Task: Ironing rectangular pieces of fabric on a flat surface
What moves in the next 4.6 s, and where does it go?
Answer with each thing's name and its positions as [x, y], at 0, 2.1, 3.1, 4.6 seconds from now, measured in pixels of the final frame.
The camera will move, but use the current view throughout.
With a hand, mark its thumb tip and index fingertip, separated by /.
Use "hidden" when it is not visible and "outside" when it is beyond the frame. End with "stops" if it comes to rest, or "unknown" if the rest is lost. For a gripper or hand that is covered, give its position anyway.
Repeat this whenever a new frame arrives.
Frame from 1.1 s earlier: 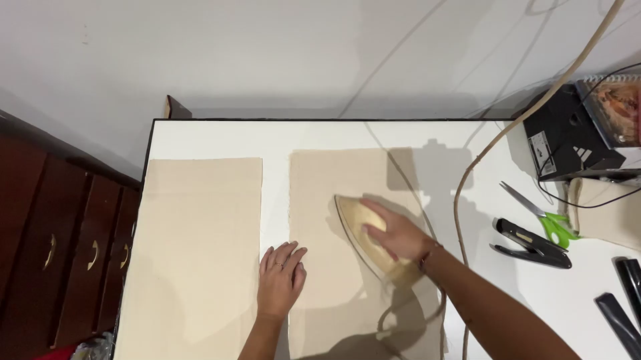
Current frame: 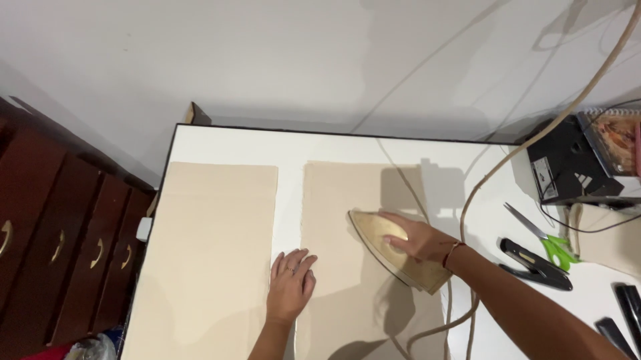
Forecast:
cream electric iron: [396, 250] [361, 176] [353, 303] [385, 321]
left hand: [307, 271]/[314, 260] [326, 263]/[322, 250] [262, 288]/[250, 245] [283, 282]/[289, 254]
right hand: [385, 238]/[378, 212] [343, 161]/[350, 147] [332, 315]/[329, 293] [361, 336]/[358, 308]

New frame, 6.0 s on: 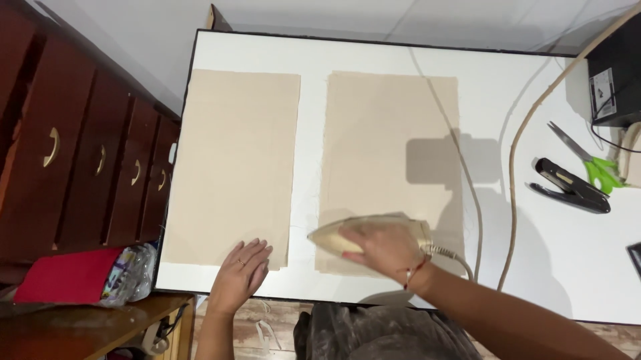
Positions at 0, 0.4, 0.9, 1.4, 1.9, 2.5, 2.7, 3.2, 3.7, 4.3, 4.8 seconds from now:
cream electric iron: [366, 240] [386, 261] [455, 243] [512, 244] [547, 242] [600, 266] [603, 269] [594, 269] [589, 262] [575, 256] [512, 244]
beige rectangular fabric piece: [236, 166] [236, 166] [236, 166] [237, 172] [236, 157] [397, 93] [406, 144] [399, 173] [395, 171] [393, 177] [392, 177]
left hand: [266, 265]/[271, 247] [275, 264]/[279, 246] [288, 262]/[289, 249] [264, 256]/[265, 232] [225, 186]/[230, 173] [410, 145]/[461, 134] [414, 215]/[444, 205] [448, 261]/[440, 243] [348, 200]/[335, 197] [341, 213]/[331, 209] [343, 220]/[323, 201]
right hand: [339, 252]/[339, 234] [364, 287]/[358, 263] [464, 248]/[464, 212] [529, 241]/[543, 214] [570, 246]/[585, 220] [635, 273]/outside [637, 272]/outside [626, 272]/outside [619, 265]/[640, 244] [602, 259]/[620, 236] [522, 240]/[531, 211]

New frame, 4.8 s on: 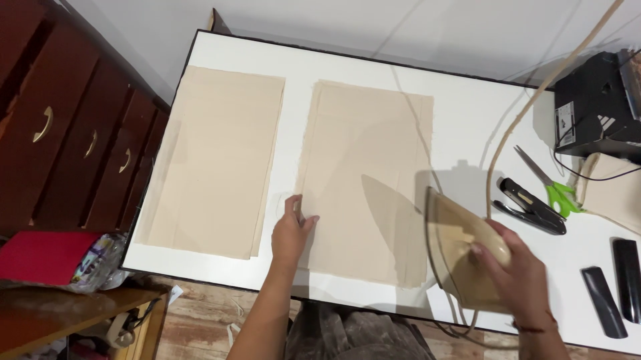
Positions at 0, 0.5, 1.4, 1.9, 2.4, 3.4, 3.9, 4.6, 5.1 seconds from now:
cream electric iron: [466, 252] [368, 229] [391, 174] [408, 147] [400, 180] [368, 186] [348, 134] [336, 209] [337, 194]
left hand: [315, 219]/[299, 200] [305, 244]/[297, 220] [303, 246]/[304, 232] [294, 255]/[295, 239] [290, 263]/[291, 247] [293, 260]/[296, 251] [284, 261]/[292, 254] [280, 262]/[288, 256] [278, 267]/[286, 261]
right hand: [474, 248]/[486, 223] [357, 232]/[352, 208] [387, 162]/[394, 143] [411, 124]/[418, 117] [392, 161]/[398, 146] [351, 184]/[350, 163] [336, 118]/[344, 105] [324, 212]/[316, 194] [321, 191]/[318, 176]

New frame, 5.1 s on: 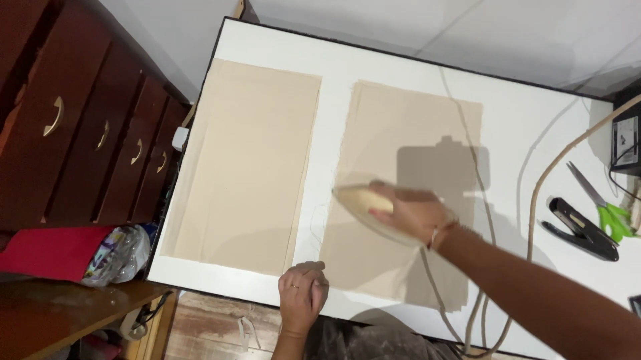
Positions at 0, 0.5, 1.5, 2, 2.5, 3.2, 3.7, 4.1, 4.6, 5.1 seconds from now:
cream electric iron: [383, 212] [380, 210] [385, 247] [410, 242] [418, 282] [431, 164] [437, 127] [442, 117] [470, 143] [426, 183]
left hand: [311, 283]/[320, 277] [308, 288]/[313, 279] [296, 283]/[296, 267] [307, 278]/[320, 271] [319, 277]/[329, 268] [325, 273]/[326, 265] [322, 272]/[324, 266] [323, 272]/[324, 267] [318, 273]/[326, 268] [318, 273]/[327, 266]
right hand: [366, 208]/[361, 190] [368, 203]/[368, 179] [363, 249]/[358, 227] [401, 241]/[396, 216] [398, 297]/[389, 274] [419, 153]/[426, 137] [429, 106]/[436, 99] [438, 90]/[448, 83] [465, 113]/[477, 104] [416, 182]/[409, 161]

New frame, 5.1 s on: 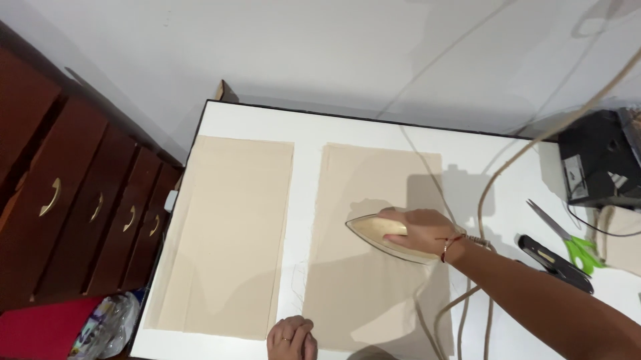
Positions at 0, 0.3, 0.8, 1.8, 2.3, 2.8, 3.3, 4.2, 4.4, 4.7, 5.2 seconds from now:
cream electric iron: [397, 236] [369, 210] [358, 172] [362, 249] [376, 330] [406, 249] [419, 169] [393, 311] [374, 328] [345, 329] [382, 339]
left hand: [305, 335]/[313, 326] [303, 334]/[313, 326] [299, 338]/[313, 329] [307, 335]/[308, 327] [295, 347]/[296, 337] [307, 343]/[310, 341] [305, 343]/[308, 342] [300, 341]/[305, 340] [288, 336]/[289, 330] [273, 336]/[257, 313] [263, 338]/[257, 321]
right hand: [386, 236]/[380, 216] [359, 210]/[355, 190] [345, 161]/[351, 146] [348, 250]/[341, 227] outside/[349, 330] [400, 250]/[399, 226] [411, 147]/[422, 134] [376, 314]/[367, 289] [356, 343]/[349, 313] [328, 349]/[322, 319] [369, 353]/[363, 321]

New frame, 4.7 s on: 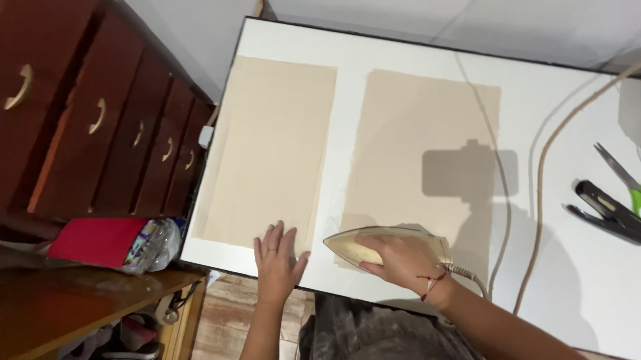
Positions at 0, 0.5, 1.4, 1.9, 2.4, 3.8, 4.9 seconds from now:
cream electric iron: [381, 250] [417, 262] [603, 270] outside outside outside [464, 231]
beige rectangular fabric piece: [268, 153] [268, 153] [271, 154] [359, 33] hidden [421, 180] [420, 176]
left hand: [308, 254]/[294, 231] [299, 254]/[294, 239] [249, 209]/[262, 200] outside unknown
right hand: [363, 266]/[358, 240] [403, 273]/[398, 246] [638, 288]/outside outside outside outside [468, 219]/[468, 186]

